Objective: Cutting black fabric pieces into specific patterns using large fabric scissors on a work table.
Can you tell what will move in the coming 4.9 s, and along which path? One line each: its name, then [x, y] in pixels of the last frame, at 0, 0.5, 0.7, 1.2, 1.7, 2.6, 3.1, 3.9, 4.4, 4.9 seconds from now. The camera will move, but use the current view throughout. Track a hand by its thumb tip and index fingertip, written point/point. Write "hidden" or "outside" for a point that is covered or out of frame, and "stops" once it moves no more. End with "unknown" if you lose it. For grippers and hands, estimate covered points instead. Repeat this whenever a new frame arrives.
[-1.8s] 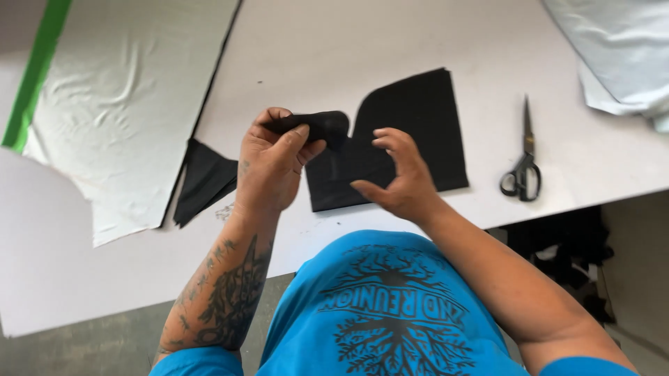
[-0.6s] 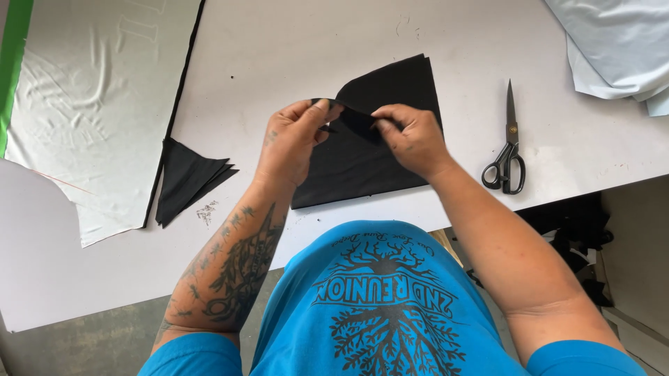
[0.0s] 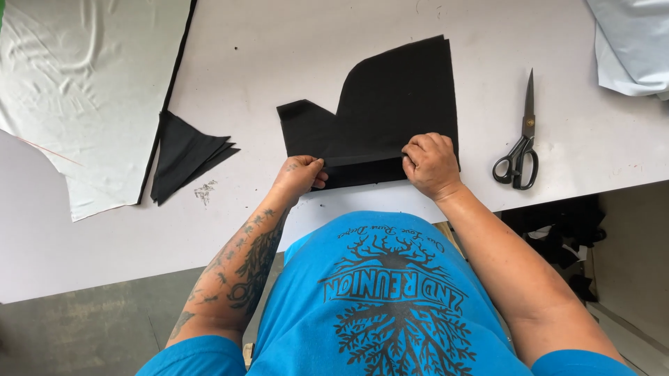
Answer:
triangular black fabric template with hem: [363, 149] [369, 160] [370, 161] [364, 162] [356, 166] [354, 168] [351, 169] [346, 170] stops
left hand: [322, 162]/[325, 168] [324, 180]/[321, 186] [325, 182]/[323, 189] [315, 186]/[310, 193] [308, 188]/[304, 194] [305, 190]/[300, 193] [305, 191]/[301, 195] [300, 192]/[298, 196] stops
right hand: [406, 156]/[405, 153] [419, 166]/[413, 166] [422, 167]/[416, 167] [412, 171]/[408, 173] [407, 175]/[403, 174] [416, 179]/[411, 173] [407, 183]/[406, 176] [407, 186]/[405, 178] [406, 185]/[406, 179] [404, 180]/[404, 179]

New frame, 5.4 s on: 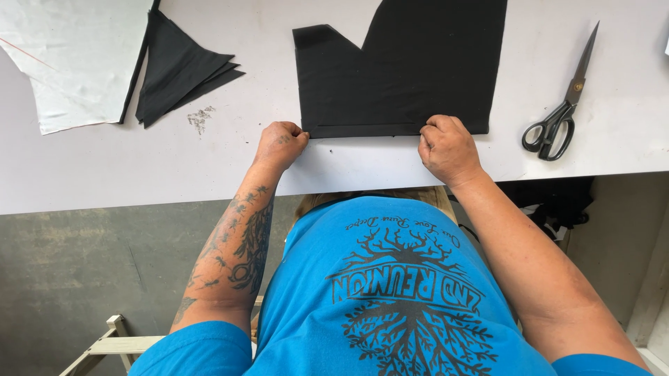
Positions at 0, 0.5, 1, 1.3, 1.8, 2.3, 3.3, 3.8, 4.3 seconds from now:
large black-handled fabric scissors: [571, 99] [571, 99] [568, 102] [552, 133] [470, 191] [454, 173] [441, 165] [427, 153] [409, 138]
triangular black fabric template with hem: [366, 115] [367, 115] [351, 122] stops
left hand: [305, 136]/[303, 140] [276, 137]/[276, 139] [385, 173]/[392, 129] [389, 170]/[397, 130] [389, 182]/[393, 142] [387, 182]/[393, 142] stops
right hand: [426, 135]/[425, 136] [426, 139]/[425, 135] [533, 136]/[544, 131] [540, 161]/[552, 140] [483, 218]/[477, 196] [467, 205]/[463, 182] [456, 197]/[454, 174] [442, 186]/[441, 163] [421, 172]/[422, 148]

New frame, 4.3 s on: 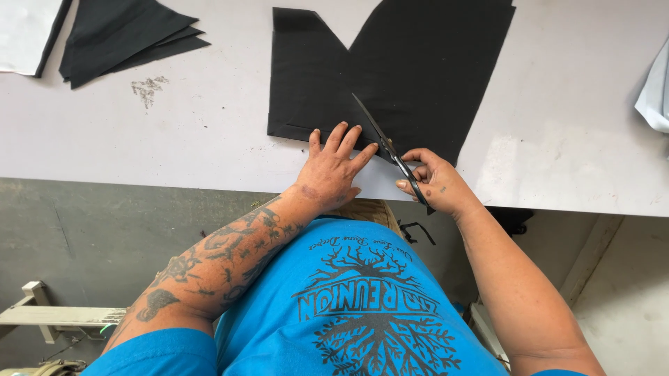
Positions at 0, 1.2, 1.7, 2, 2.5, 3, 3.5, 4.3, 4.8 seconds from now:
large black-handled fabric scissors: [391, 149] [353, 98] [356, 87] [392, 86] [374, 9] [353, 10] [342, 23] [318, 57] [307, 74]
left hand: [355, 191]/[374, 146] [354, 190]/[371, 148] [343, 189]/[360, 146] [341, 184]/[341, 143] [348, 174]/[340, 133] [348, 171]/[340, 130] stops
right hand: [398, 186]/[402, 160] [367, 138]/[372, 115] [378, 126]/[381, 105] [431, 107]/[422, 89] [419, 5]/[401, 2] outside [387, 8]/[369, 8] [366, 51]/[351, 43] [352, 81]/[336, 62]

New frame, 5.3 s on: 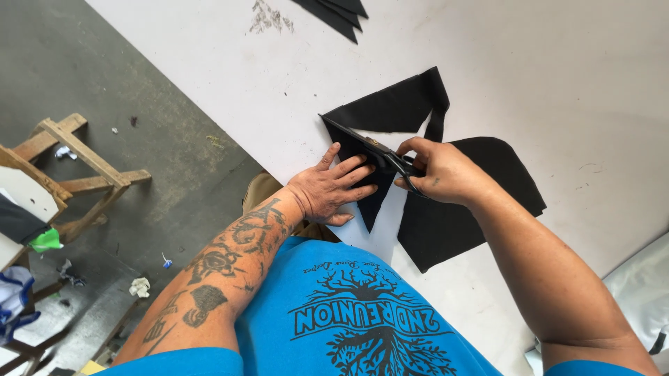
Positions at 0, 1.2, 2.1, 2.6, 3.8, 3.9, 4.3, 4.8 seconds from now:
large black-handled fabric scissors: [380, 150] [377, 298] [340, 272] [349, 295] [374, 271] [374, 267] [368, 259] [351, 240]
triangular black fabric template with hem: [368, 167] [366, 166] [344, 174] [349, 176] [358, 186] [358, 184] [351, 182] [347, 171]
plain black fabric triangle: hidden [365, 169] [343, 176] [348, 179] [359, 191] [358, 189] [351, 185] [345, 174]
left hand: [348, 215]/[375, 186] [342, 211]/[351, 200] [328, 210]/[348, 199] [328, 211]/[349, 202] [362, 227]/[363, 193] [361, 228]/[363, 192] [361, 226]/[363, 191] [361, 225]/[367, 180]
right hand: [399, 182]/[397, 156] [354, 318]/[382, 306] [306, 286]/[328, 271] [316, 308]/[344, 295] [362, 289]/[384, 280] [362, 285]/[385, 275] [361, 282]/[377, 267] [344, 268]/[359, 249]

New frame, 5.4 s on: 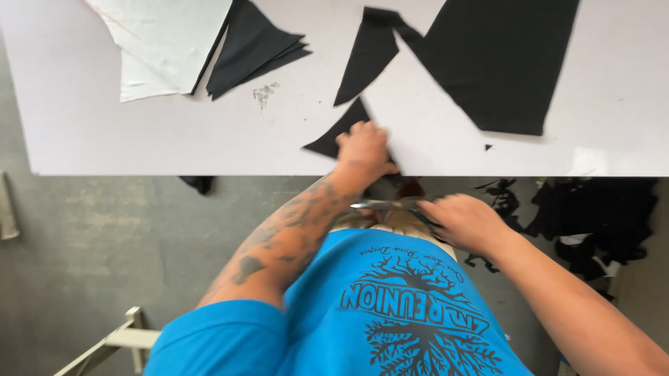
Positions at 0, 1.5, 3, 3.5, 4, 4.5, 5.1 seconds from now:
large black-handled fabric scissors: [402, 206] [618, 129] stops
triangular black fabric template with hem: [348, 136] [283, 128] [255, 39] [261, 31] [267, 35] stops
plain black fabric triangle: [348, 138] [284, 132] [253, 42] stops
left hand: [397, 170]/[382, 139] [238, 149]/[281, 138] [283, 63]/[280, 59] [278, 37]/[278, 44] [281, 32]/[283, 42] [282, 36]/[283, 44] [280, 30]/[279, 38]
right hand: [436, 232]/[423, 204] [296, 119]/[296, 111] [490, 202]/[496, 192] [485, 286]/[488, 284] [482, 278]/[485, 276] [482, 274]/[484, 272] [480, 267]/[482, 264]

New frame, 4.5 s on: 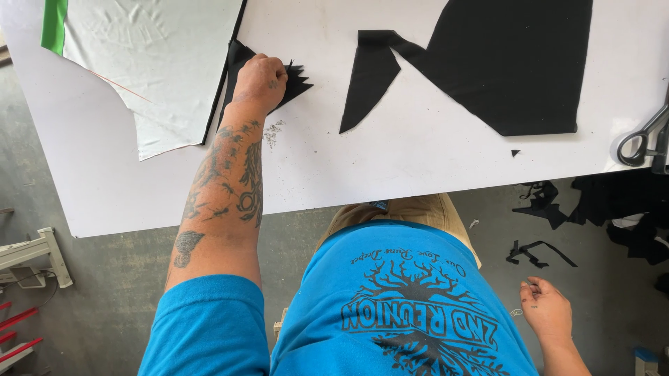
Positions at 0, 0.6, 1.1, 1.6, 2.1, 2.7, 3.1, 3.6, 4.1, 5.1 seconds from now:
triangular black fabric template with hem: [267, 79] [268, 80] [359, 103] [505, 171] [508, 50] [506, 11] [502, 33] [495, 47] [505, 45] [497, 54]
left hand: [279, 76]/[281, 83] [276, 70]/[277, 78] [347, 105]/[348, 105] [508, 196]/[493, 168] [490, 12]/[482, 18] [451, 29]/[451, 43] [437, 58]/[432, 72] [432, 64]/[426, 81] [436, 74]/[425, 79] [430, 77]/[423, 79]
right hand: [526, 284]/[528, 280] [522, 276]/[524, 272] [499, 200]/[513, 179] [514, 185]/[534, 183] [549, 71]/[548, 68] [570, 4]/outside [570, 36]/[576, 16] [564, 52]/[573, 30] [604, 48]/[590, 25] [654, 71]/[657, 52]

